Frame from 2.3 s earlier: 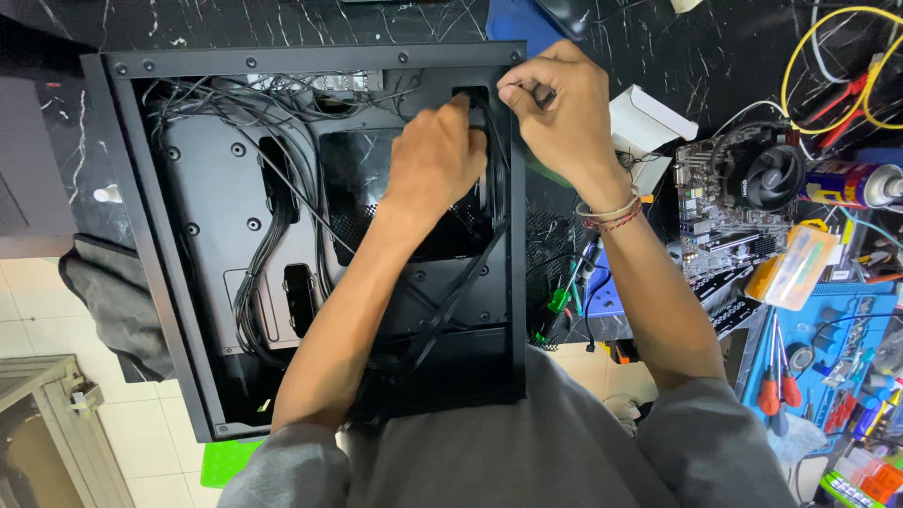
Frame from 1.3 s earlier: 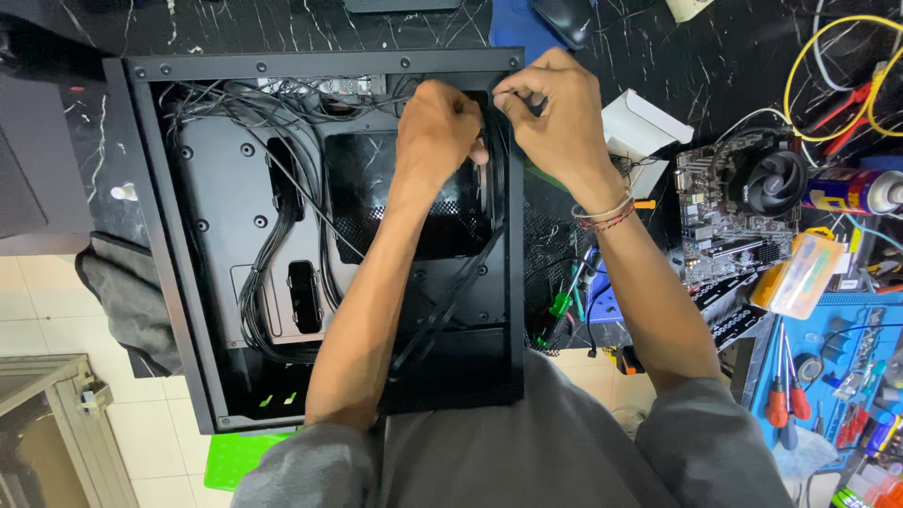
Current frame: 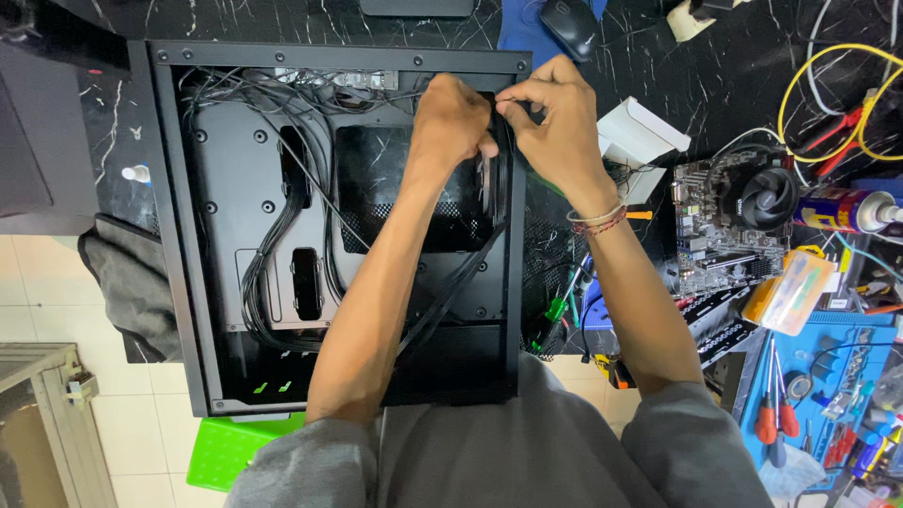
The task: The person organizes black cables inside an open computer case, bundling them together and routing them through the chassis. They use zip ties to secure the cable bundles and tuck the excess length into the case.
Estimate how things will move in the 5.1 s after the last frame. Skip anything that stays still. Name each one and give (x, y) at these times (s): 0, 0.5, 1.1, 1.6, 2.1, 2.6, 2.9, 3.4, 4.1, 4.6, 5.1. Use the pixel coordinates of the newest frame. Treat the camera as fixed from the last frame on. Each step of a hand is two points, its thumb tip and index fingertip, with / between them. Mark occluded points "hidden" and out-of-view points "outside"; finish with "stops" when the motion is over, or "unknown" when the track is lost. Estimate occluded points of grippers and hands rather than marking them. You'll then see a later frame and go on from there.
thin black cable tie: (490, 97) (500, 95) (499, 86) (498, 100) (500, 100) (495, 97) (500, 93) (496, 85) (504, 87) (511, 90) (503, 91)
left hand: (468, 110)/(485, 127) (484, 108)/(470, 113) (489, 98)/(486, 112) (493, 116)/(503, 116) (489, 115)/(511, 117) (480, 131)/(500, 93) (481, 110)/(500, 104) (487, 100)/(506, 66) (497, 99)/(501, 74) (501, 99)/(498, 66) (485, 94)/(500, 91)
right hand: (503, 104)/(496, 100) (510, 96)/(507, 90) (508, 83)/(520, 89) (511, 78)/(507, 105) (518, 100)/(492, 88) (497, 102)/(492, 86) (511, 93)/(499, 78) (511, 93)/(494, 79) (516, 91)/(505, 79) (518, 97)/(521, 62) (512, 99)/(520, 97)

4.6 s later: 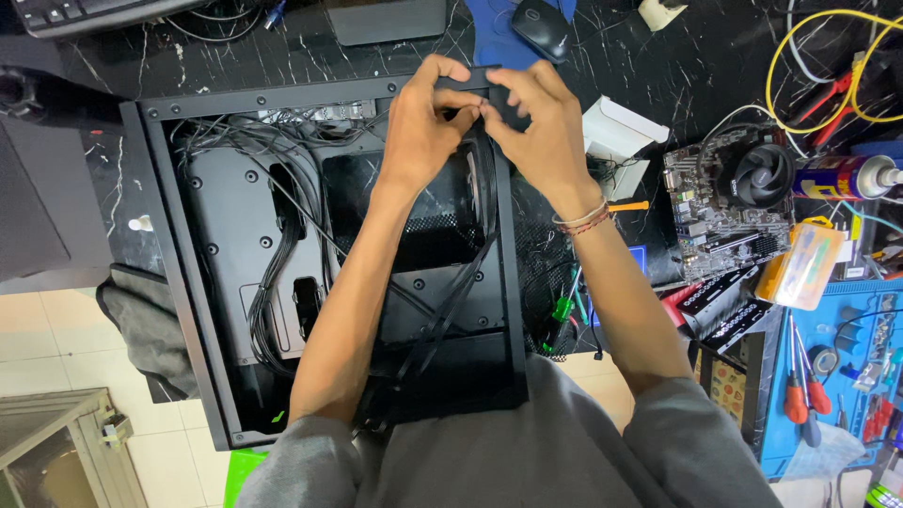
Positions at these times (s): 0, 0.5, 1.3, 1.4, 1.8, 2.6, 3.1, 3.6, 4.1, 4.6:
thin black cable tie: (481, 103) (475, 105) (469, 116) (470, 114) (469, 120) (469, 112) (470, 111) (461, 113) stops
left hand: (473, 113)/(465, 82) (457, 110)/(472, 105) (460, 128)/(463, 128) (464, 128)/(466, 123) (424, 145)/(475, 117) (463, 119)/(467, 105) (455, 110)/(446, 113) (447, 113)/(447, 118) (448, 114)/(448, 114) (454, 115)/(450, 117)
right hand: (490, 108)/(488, 76) (485, 111)/(492, 108) (473, 97)/(481, 105) (475, 95)/(486, 102) (468, 129)/(466, 100) (477, 109)/(481, 111) (488, 117)/(479, 112) (463, 120)/(466, 113) (468, 113)/(474, 112) (463, 118)/(470, 118)

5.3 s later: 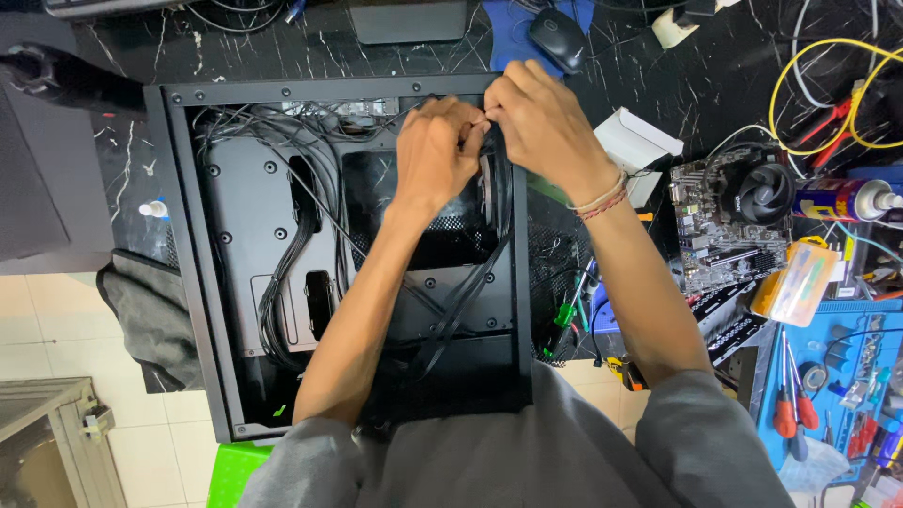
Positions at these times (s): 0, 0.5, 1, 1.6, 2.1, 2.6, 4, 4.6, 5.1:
flat black power cable bundle: (505, 240) (505, 240) (508, 239) (509, 238) (509, 237) (509, 236) (504, 241) (499, 246) (500, 257)
left hand: (475, 127)/(477, 127) (469, 122)/(480, 118) (470, 113)/(482, 118) (481, 121)/(474, 139) (460, 115)/(470, 115) (461, 114)/(467, 123) (495, 150)/(500, 151) (488, 220)/(489, 216) (488, 294)/(498, 281)
right hand: (501, 107)/(504, 115) (523, 105)/(510, 100) (492, 146)/(504, 117) (499, 138)/(509, 134) (499, 144)/(501, 124) (499, 145)/(501, 125) (504, 154)/(510, 133) (506, 171)/(500, 160) (515, 256)/(509, 234)

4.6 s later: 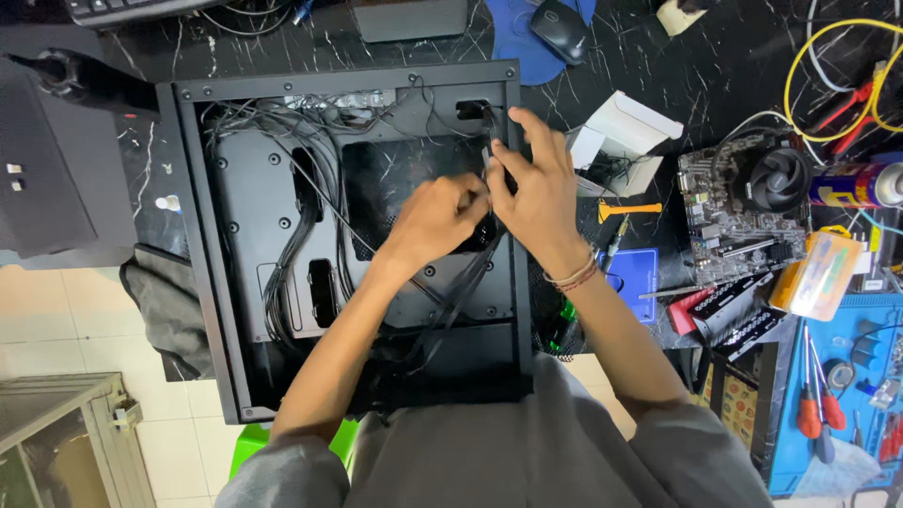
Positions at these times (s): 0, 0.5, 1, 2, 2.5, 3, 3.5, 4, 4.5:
flat black power cable bundle: (497, 233) (498, 248) (502, 255) (499, 288) (498, 283) (501, 262) (504, 265) (506, 255) (502, 249)
left hand: (484, 206)/(485, 203) (485, 281)/(495, 268) (482, 301)/(485, 272) (426, 381)/(414, 364) (430, 383)/(426, 374) (430, 367)/(427, 353) (470, 325)/(483, 307) (472, 318)/(485, 310) (392, 304)/(385, 268)
right hand: (499, 156)/(494, 146) (511, 241)/(504, 219) (514, 287)/(509, 259) (485, 316)/(484, 307) (465, 342)/(459, 321) (525, 305)/(531, 275) (535, 305)/(513, 278) (534, 300)/(508, 273) (531, 298)/(495, 280)

